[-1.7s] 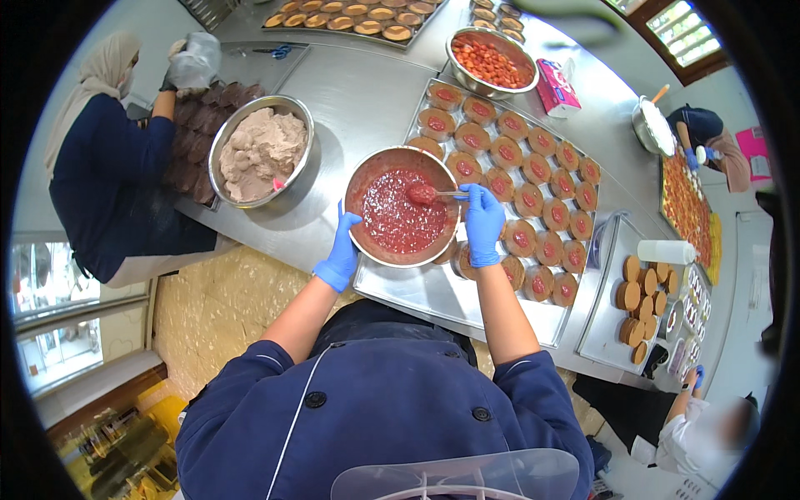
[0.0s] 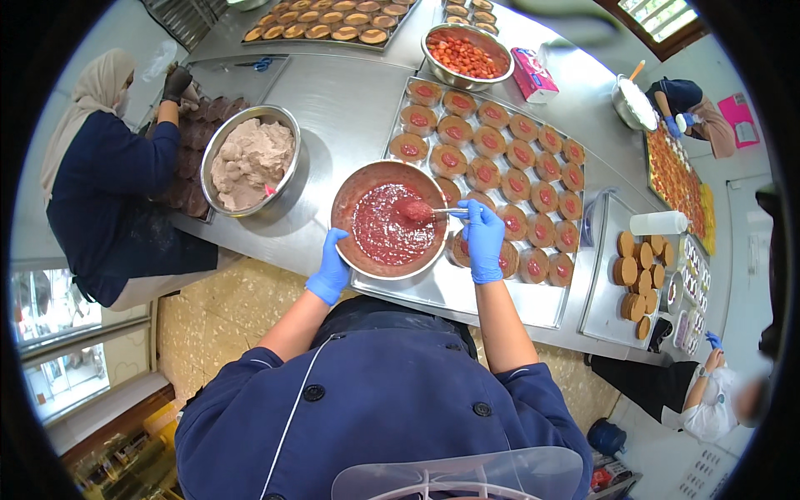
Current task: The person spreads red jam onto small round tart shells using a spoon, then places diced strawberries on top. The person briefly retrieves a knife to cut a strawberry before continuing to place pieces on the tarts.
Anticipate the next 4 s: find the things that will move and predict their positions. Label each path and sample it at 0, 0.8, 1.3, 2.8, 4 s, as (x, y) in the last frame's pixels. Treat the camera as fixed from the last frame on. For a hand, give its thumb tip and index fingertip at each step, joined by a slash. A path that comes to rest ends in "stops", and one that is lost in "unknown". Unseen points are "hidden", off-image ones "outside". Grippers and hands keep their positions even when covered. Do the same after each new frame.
metal bowl of red jam: (390, 220) (344, 222) (365, 230) (332, 222) (636, 171)
metal spoon: (431, 211) (447, 236) (403, 212) (424, 209) (649, 198)
left hand: (340, 230)/(356, 217) (298, 238)/(309, 221) (324, 249)/(325, 227) (287, 243)/(298, 228) (611, 149)/(605, 152)
right hand: (472, 201)/(459, 204) (465, 238)/(461, 231) (413, 211)/(409, 208) (452, 216)/(440, 214) (612, 319)/(608, 312)

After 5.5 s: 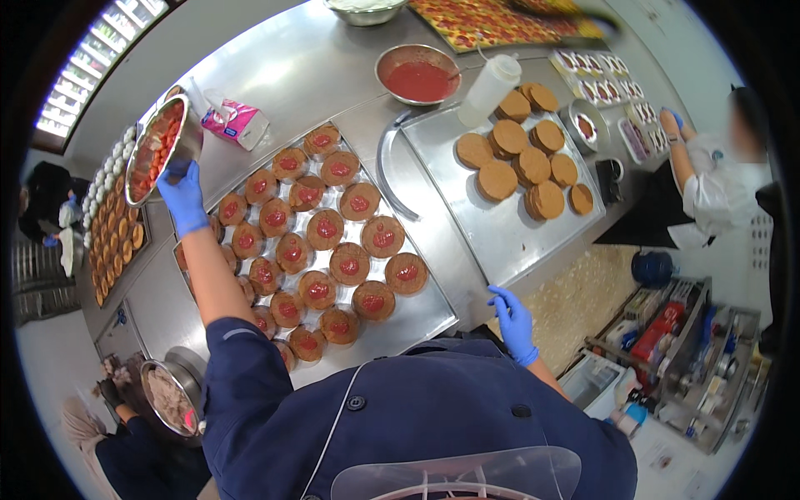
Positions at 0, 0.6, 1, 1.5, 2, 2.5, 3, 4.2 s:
metal bowl of diced strawberries: (162, 150) (478, 256) (495, 259) stops
strawberry piece: hidden hidden hidden hidden hidden hidden (417, 305) (390, 272)
left hand: (188, 164)/(173, 162) (424, 312)/(434, 281) (450, 302)/(452, 289) (451, 304)/(451, 292) (445, 300)/(445, 292) (478, 301)/(486, 293) (418, 310)/(420, 297) (473, 300)/(464, 289)
right hand: (497, 299)/(493, 287) (543, 289)/(534, 273) (534, 272)/(541, 260) (506, 254)/(504, 244) (497, 265)/(495, 252) (489, 299)/(485, 291) (425, 306)/(418, 297) (487, 284)/(484, 278)

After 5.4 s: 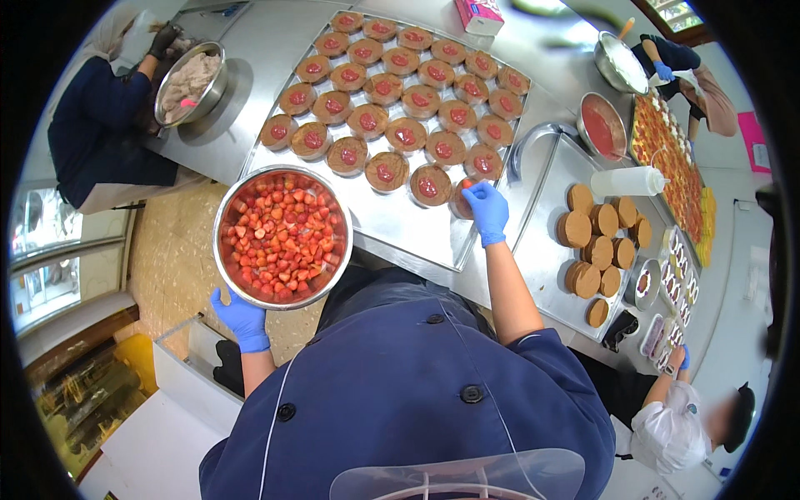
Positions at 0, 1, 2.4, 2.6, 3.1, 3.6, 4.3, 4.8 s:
metal bowl of diced strawberries: (282, 237) (287, 224) (296, 236) (314, 241) (332, 248) stops
left hand: (216, 289)/(237, 262) (236, 258)/(253, 241) (253, 283)/(264, 266) (275, 286)/(276, 272) (305, 291)/(289, 283) (304, 293)/(283, 286) (303, 291)/(293, 281) (283, 290)/(297, 273)
right hand: (464, 192)/(471, 195) (321, 235)/(323, 236) (467, 205)/(473, 203) (392, 221)/(386, 218) (342, 266)/(341, 262) (439, 199)/(428, 197) (388, 212)/(383, 204) (346, 263)/(342, 261)

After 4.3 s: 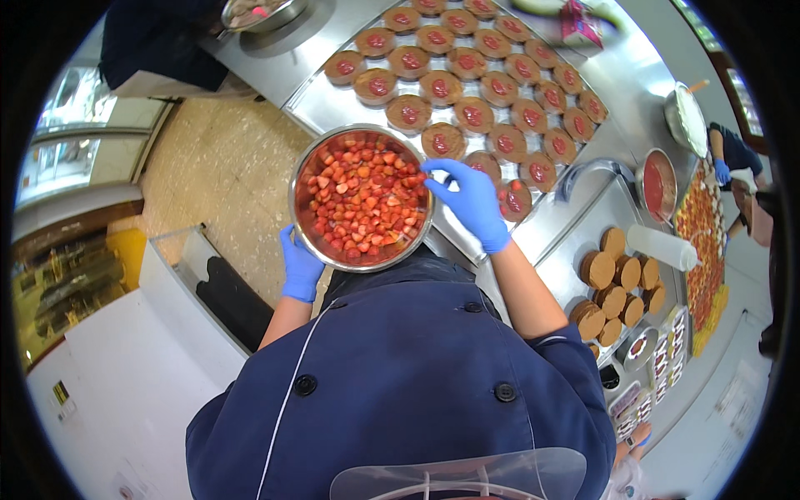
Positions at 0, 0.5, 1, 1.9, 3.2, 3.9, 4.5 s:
left hand: (317, 233)/(310, 220) (297, 226)/(318, 214) (330, 231)/(315, 220) (311, 230)/(308, 218) (305, 220)/(322, 208) (331, 235)/(310, 215) (324, 233)/(312, 215)
right hand: (434, 184)/(432, 174) (371, 220)/(368, 216) (365, 220)/(361, 215) (521, 216)/(521, 214) (360, 202)/(361, 195) (429, 189)/(427, 178) (526, 193)/(525, 197)

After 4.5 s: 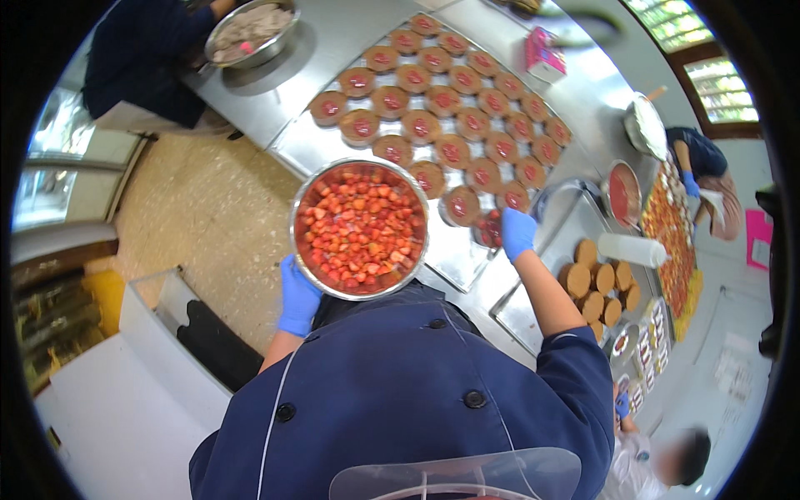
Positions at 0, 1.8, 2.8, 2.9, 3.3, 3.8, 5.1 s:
left hand: (317, 269)/(304, 252) (324, 265)/(302, 248) (299, 250)/(310, 241) (303, 251)/(307, 242) (292, 248)/(312, 238) stops
right hand: (503, 218)/(502, 222) (471, 207)/(475, 204) (374, 213)/(371, 204) (392, 207)/(390, 193) (454, 214)/(456, 207) (383, 222)/(375, 219) (391, 238)/(391, 228)

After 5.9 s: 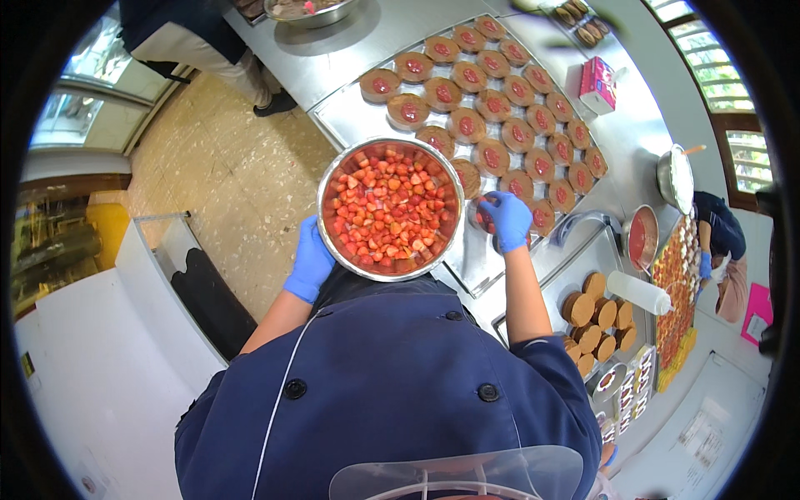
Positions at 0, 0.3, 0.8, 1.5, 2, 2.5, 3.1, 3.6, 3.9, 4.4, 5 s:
strawberry piece: hidden hidden hidden hidden hidden hidden (357, 186) (501, 201) (493, 206) (500, 216) (500, 216)
right hand: (484, 200)/(491, 197) (417, 198)/(404, 192) (411, 211)/(416, 204) (501, 203)/(505, 203) (504, 210)/(503, 200) (371, 190)/(363, 180) (361, 188)/(359, 186) (504, 210)/(508, 202) (502, 218)/(503, 215) (438, 216)/(432, 208) (391, 231)/(390, 223)

